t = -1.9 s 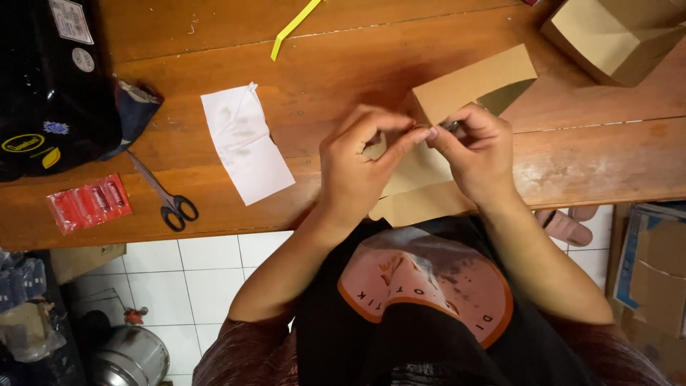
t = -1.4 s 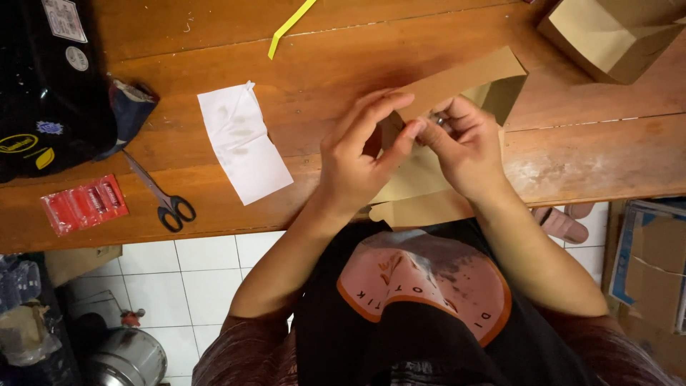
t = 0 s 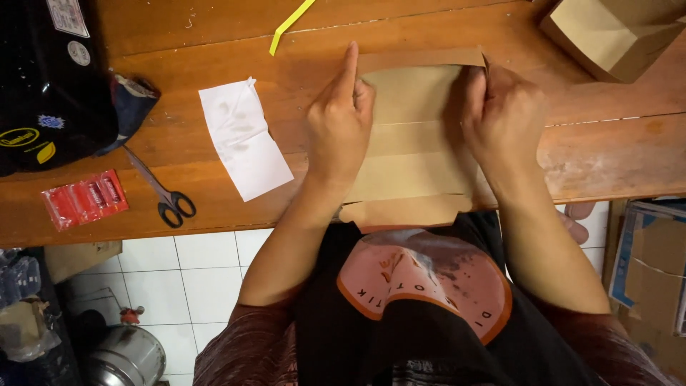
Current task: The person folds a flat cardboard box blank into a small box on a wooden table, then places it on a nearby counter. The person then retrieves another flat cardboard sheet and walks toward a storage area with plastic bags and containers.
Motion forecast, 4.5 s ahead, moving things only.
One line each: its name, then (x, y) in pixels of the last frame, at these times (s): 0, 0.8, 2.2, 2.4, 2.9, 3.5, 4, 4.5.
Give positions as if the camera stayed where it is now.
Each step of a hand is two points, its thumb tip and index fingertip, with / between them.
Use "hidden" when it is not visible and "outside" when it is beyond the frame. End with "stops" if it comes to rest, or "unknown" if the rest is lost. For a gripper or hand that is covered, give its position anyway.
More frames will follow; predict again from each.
brown cardboard folding box: (416, 139) (419, 103) (386, 84) (379, 84) (389, 90) (383, 85) (369, 63) (398, 98)
left hand: (348, 83)/(348, 48) (365, 68)/(327, 33) (390, 109)/(395, 113) (382, 106)/(390, 111) (397, 115)/(398, 119) (403, 116)/(409, 88) (397, 89)/(384, 58) (450, 118)/(455, 118)
right hand: (485, 73)/(494, 104) (480, 95)/(487, 95) (400, 115)/(405, 96) (401, 118)/(394, 101) (418, 123)/(411, 108) (424, 112)/(429, 93) (446, 142)/(424, 98) (475, 133)/(498, 111)

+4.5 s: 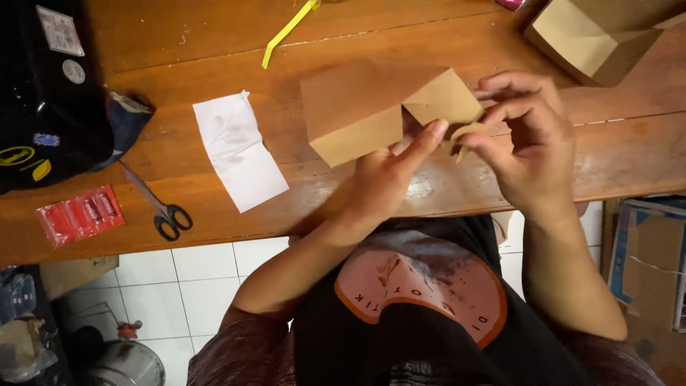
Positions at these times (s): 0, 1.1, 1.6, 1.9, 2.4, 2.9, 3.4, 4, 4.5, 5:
brown cardboard folding box: (388, 109) (403, 93) (533, 163) (529, 160) (580, 139) (573, 163) (572, 147) (558, 151) (548, 153) (555, 144)
left hand: (438, 127)/(444, 126) (461, 137)/(453, 129) (478, 150)/(496, 137) (486, 142)/(492, 136) (592, 116)/(578, 134) (575, 139)/(562, 121) (609, 153)/(592, 148) (614, 157)/(593, 155) (582, 168)/(568, 145) (570, 166)/(554, 157)
right hand: (463, 141)/(484, 119) (477, 136)/(478, 126) (631, 138)/(582, 114) (560, 183)/(583, 126) (610, 158)/(640, 125) (631, 167)/(629, 128) (600, 161)/(605, 154) (580, 162)/(600, 148) (582, 153)/(598, 139) (604, 145)/(611, 130)

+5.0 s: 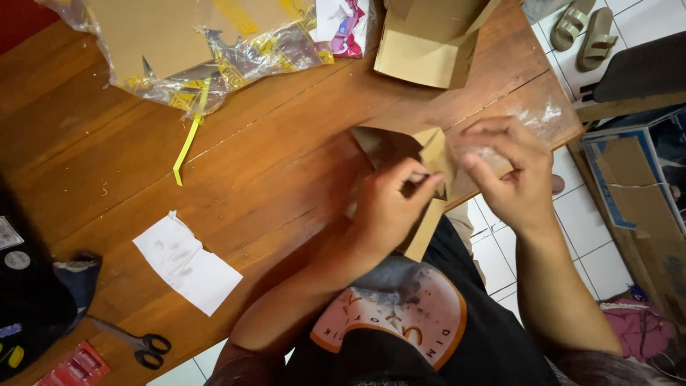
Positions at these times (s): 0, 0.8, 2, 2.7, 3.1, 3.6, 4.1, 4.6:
brown cardboard folding box: (423, 166) (411, 164) (410, 180) (403, 187) (371, 170) (329, 184) stops
left hand: (443, 180)/(428, 177) (428, 180)/(420, 178) (413, 185)/(405, 171) (402, 192)/(399, 174) (363, 219)/(373, 207) (261, 187)/(264, 179) (287, 175)/(280, 142) (297, 176)/(293, 142)
right hand: (459, 154)/(460, 139) (438, 168)/(435, 133) (422, 175)/(422, 147) (413, 183)/(415, 164) (441, 122)/(449, 112) (376, 150)/(373, 124) (355, 152)/(344, 127) (352, 158)/(338, 131)

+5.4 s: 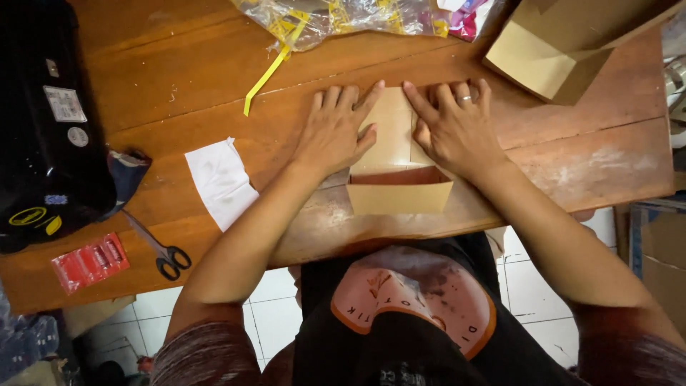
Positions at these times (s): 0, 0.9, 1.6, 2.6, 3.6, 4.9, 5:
brown cardboard folding box: (397, 159) (408, 212) (428, 202) (563, 22) (552, 38) stops
left hand: (376, 131)/(380, 86) (386, 201)/(358, 208) (402, 184)/(392, 200) (510, 4)/outside (529, 154)/(556, 100) outside outside
right hand: (418, 122)/(406, 88) (455, 195)/(466, 197) (458, 202)/(460, 219) (612, 40)/(635, 34) (538, 179)/(595, 149) outside outside

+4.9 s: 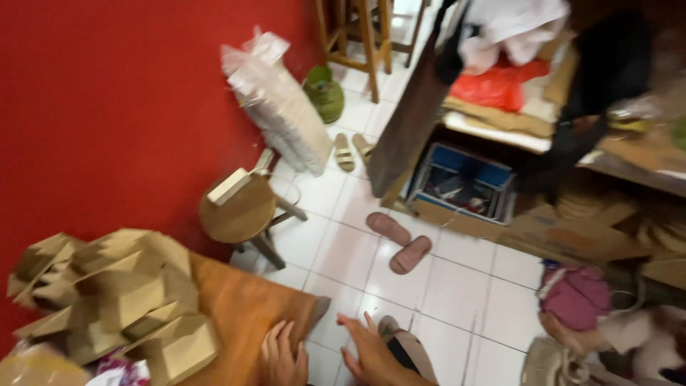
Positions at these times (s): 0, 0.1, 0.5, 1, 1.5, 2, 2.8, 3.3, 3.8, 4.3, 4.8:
left hand: (298, 341)/(291, 323) (341, 323)/(332, 300) (477, 252)/(468, 215) (392, 166)/(393, 160) (367, 45)/(365, 13) (445, 29)/(451, 9) (613, 106)/(622, 99) (634, 111)/(655, 99) (659, 101)/(678, 61) outside (668, 145)/(658, 140)
right hand: (344, 349)/(338, 320) (381, 335)/(379, 300) (503, 265)/(508, 228) (403, 177)/(396, 151) (365, 30)/(375, 8) (464, 52)/(503, 25) (637, 138)/(685, 106) (673, 140)/outside (671, 138)/outside outside outside

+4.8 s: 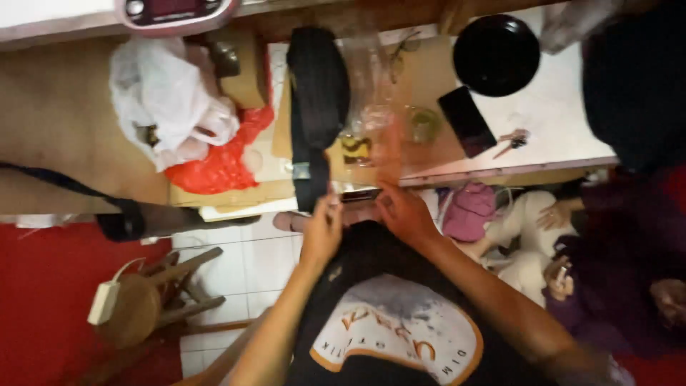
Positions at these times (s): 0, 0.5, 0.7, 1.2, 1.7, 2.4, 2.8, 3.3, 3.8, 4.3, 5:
green snack in clear wrapper: (422, 124) (422, 124) (422, 124) (422, 124) (423, 120) (387, 95) stops
flat tan cardboard sheet: (429, 102) (429, 102) (429, 102) (429, 102) (429, 102) (429, 102) (429, 102) (429, 102) (429, 102) (429, 102) (439, 114)
left hand: (341, 208)/(339, 198) (393, 211)/(392, 204) (409, 216)/(405, 199) (450, 165)/(442, 155) (423, 142)/(422, 145) (436, 150)/(432, 136) (462, 167)/(457, 137) (459, 158)/(456, 132) (457, 158)/(452, 133) (474, 156)/(467, 128) (446, 137)/(447, 133)
right hand: (377, 204)/(379, 182) (417, 187)/(415, 176) (432, 182)/(436, 168) (466, 154)/(469, 141) (436, 139)/(436, 136) (434, 133)/(428, 112) (460, 143)/(455, 118) (465, 136)/(469, 115) (470, 131)/(470, 122) (467, 130)/(463, 131) (459, 121)/(456, 109)

